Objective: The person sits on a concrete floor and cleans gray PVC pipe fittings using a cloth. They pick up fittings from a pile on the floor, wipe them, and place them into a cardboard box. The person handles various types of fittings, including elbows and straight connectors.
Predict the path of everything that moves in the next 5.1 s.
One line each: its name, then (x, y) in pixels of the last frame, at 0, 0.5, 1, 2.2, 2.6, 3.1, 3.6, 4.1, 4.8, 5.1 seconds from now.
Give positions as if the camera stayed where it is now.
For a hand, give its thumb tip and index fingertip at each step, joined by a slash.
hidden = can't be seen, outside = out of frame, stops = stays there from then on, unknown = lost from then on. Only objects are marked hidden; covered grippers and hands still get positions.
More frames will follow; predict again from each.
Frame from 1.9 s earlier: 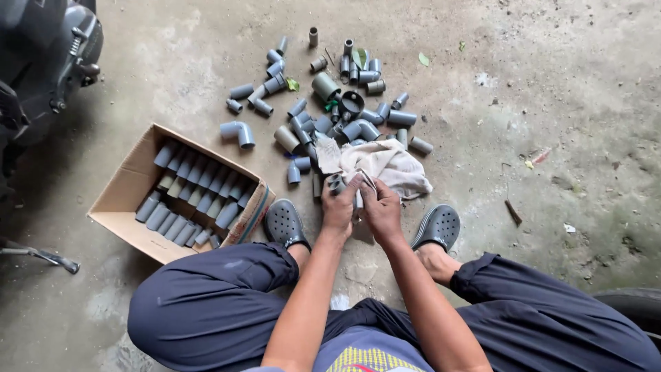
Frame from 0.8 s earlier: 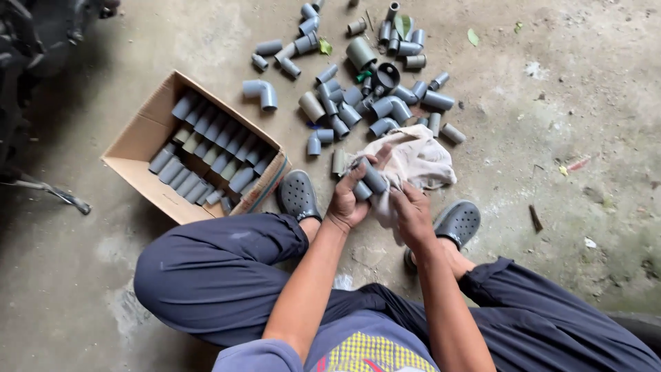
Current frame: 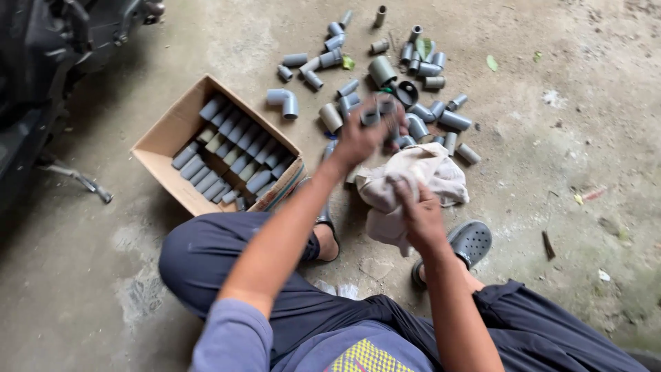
off-white cloth: (413, 186) (399, 186) (354, 156) (344, 150) (345, 149) (351, 152) (408, 158) (472, 164) (424, 152) (421, 156)
pair of gray straight PVC connectors: (378, 112) (199, 135) (167, 177) (219, 181) (223, 180) (231, 197) hidden hidden hidden hidden
olive straight PVC connector: (352, 171) (352, 171) (352, 171) (352, 171) (352, 171) (352, 171) (352, 171) (352, 171) (366, 165) (373, 162)
left hand: (405, 110)/(404, 114) (217, 139)/(210, 125) (180, 178)/(175, 167) (208, 176)/(213, 176) (225, 176)/(231, 171) (225, 204)/(232, 197) (233, 201)/(230, 199) (345, 139)/(350, 136) (379, 134)/(385, 140) (373, 178)/(377, 159)
right hand: (396, 182)/(396, 176) (424, 164)/(416, 160) (296, 151)/(291, 146) (284, 163)/(274, 162) (285, 163)/(275, 161) (367, 139)/(367, 134) unknown

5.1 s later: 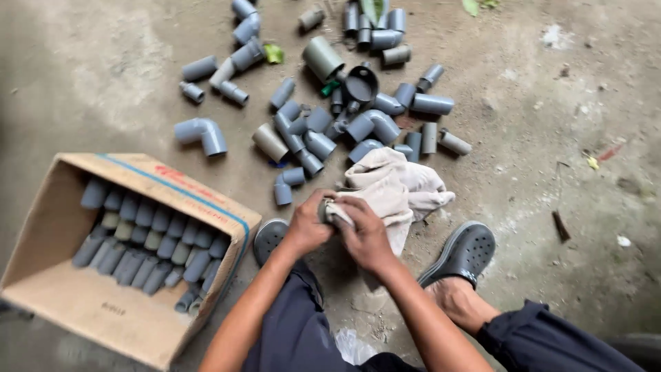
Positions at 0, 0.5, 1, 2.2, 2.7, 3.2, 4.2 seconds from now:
off-white cloth: (387, 196) (373, 200) (377, 193) (375, 187) (383, 194) (365, 202) (372, 205)
olive straight PVC connector: (328, 211) (297, 206) (307, 198) (324, 198) (340, 206) (330, 193) (179, 262)
left hand: (335, 226)/(334, 200) (323, 204)/(331, 197) (293, 171)/(327, 185) (308, 167)/(323, 151) (359, 219)/(351, 188) (324, 189)/(336, 180) (195, 268)/(176, 247)
right hand: (340, 215)/(342, 204) (370, 195)/(348, 208) (319, 214)/(320, 224) (318, 196)/(320, 179) (350, 182)/(343, 193) (335, 217)/(344, 209) (406, 182)/(405, 179)

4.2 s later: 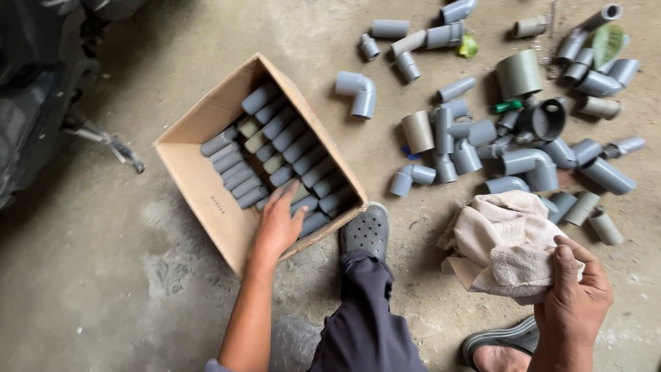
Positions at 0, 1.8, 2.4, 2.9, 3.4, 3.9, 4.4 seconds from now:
off-white cloth: (506, 246) outside (630, 330) (617, 319) (626, 371) (581, 326) (583, 331)
gray-beige PVC reducer: (605, 227) (605, 227) (582, 214) (542, 266) (544, 274) (546, 284) (548, 295)
left hand: (304, 208)/(295, 180) (420, 206)/(445, 177) (576, 222)/(585, 218) (543, 255)/(554, 249) (573, 263)/(574, 281) (574, 265)/(574, 285) (575, 296)/(543, 285)

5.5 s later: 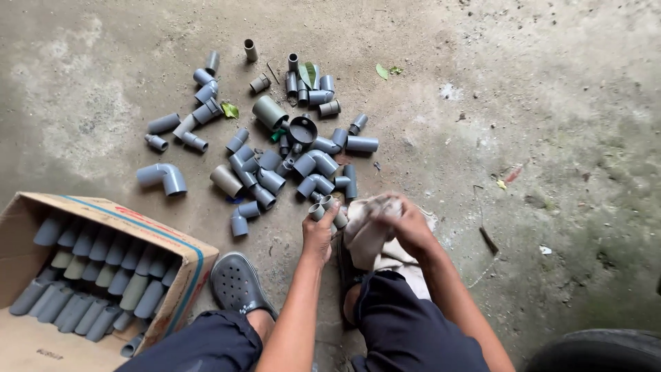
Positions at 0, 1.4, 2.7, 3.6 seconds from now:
off-white cloth: (380, 236) (380, 253) (382, 242) (364, 250)
gray-beige PVC reducer: (317, 213) (337, 238) (350, 245) (305, 230)
gray-beige straight PVC connector: (336, 214) (354, 219) hidden (322, 212)
left hand: (340, 201)/(337, 202) (348, 235)/(350, 221) (348, 245)/(354, 230) (310, 210)/(314, 209)
right hand: (374, 219)/(381, 198) (377, 222)/(368, 222) (355, 257)/(354, 253) (349, 240)/(347, 241)

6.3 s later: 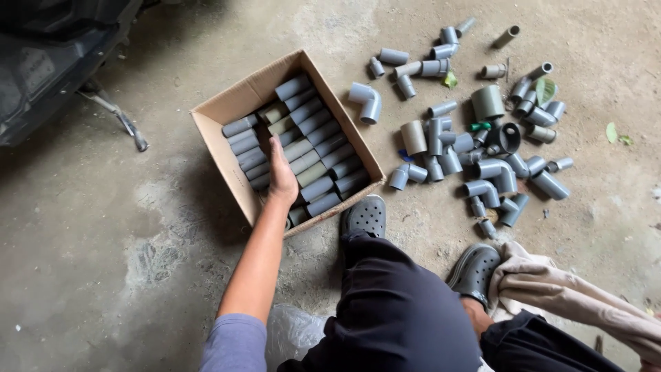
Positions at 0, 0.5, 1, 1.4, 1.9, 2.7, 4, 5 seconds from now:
off-white cloth: hidden hidden (564, 294) (552, 299) (548, 301) (521, 278) (627, 322) (527, 324)
pair of small gray PVC reducers: (482, 217) (482, 217) (482, 217) (482, 217) (482, 217) (474, 226) (620, 194) (498, 245)
left hand: (270, 139)/(271, 136) (284, 143)/(286, 132) (281, 124)/(274, 119) (335, 99)/(335, 83) (486, 138)/(485, 131) (463, 220)/(464, 219) (620, 171)/(605, 146) (495, 220)/(495, 217)

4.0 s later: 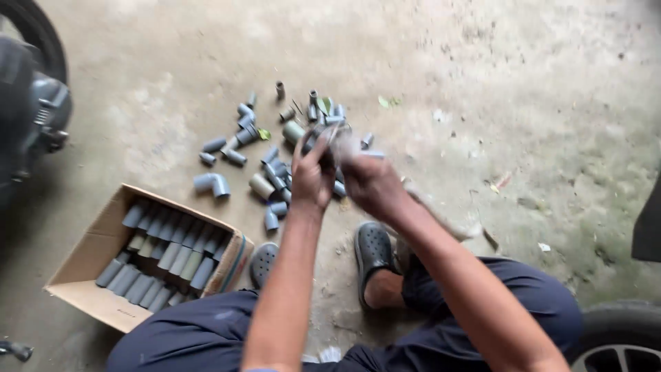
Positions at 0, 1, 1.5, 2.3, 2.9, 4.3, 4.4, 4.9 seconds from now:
off-white cloth: (418, 207) (398, 252) (396, 252) (350, 247) (319, 253) (312, 255) stops
pair of small gray PVC reducers: (322, 147) (313, 216) (295, 202) (249, 241) (172, 291) (178, 295) (177, 295) (173, 301)
left hand: (324, 134)/(314, 126) (310, 203)/(312, 201) (312, 190)/(296, 184) (260, 233)/(259, 226) (189, 295)/(191, 285) (169, 295)/(170, 290) (176, 298)/(176, 293) (170, 307)/(177, 303)
right hand: (347, 172)/(344, 175) (331, 234)/(328, 218) (311, 223)/(312, 222) (242, 265)/(241, 234) (221, 239)/(219, 234) (191, 295)/(184, 286) (187, 299)/(174, 284) (178, 303)/(168, 292)

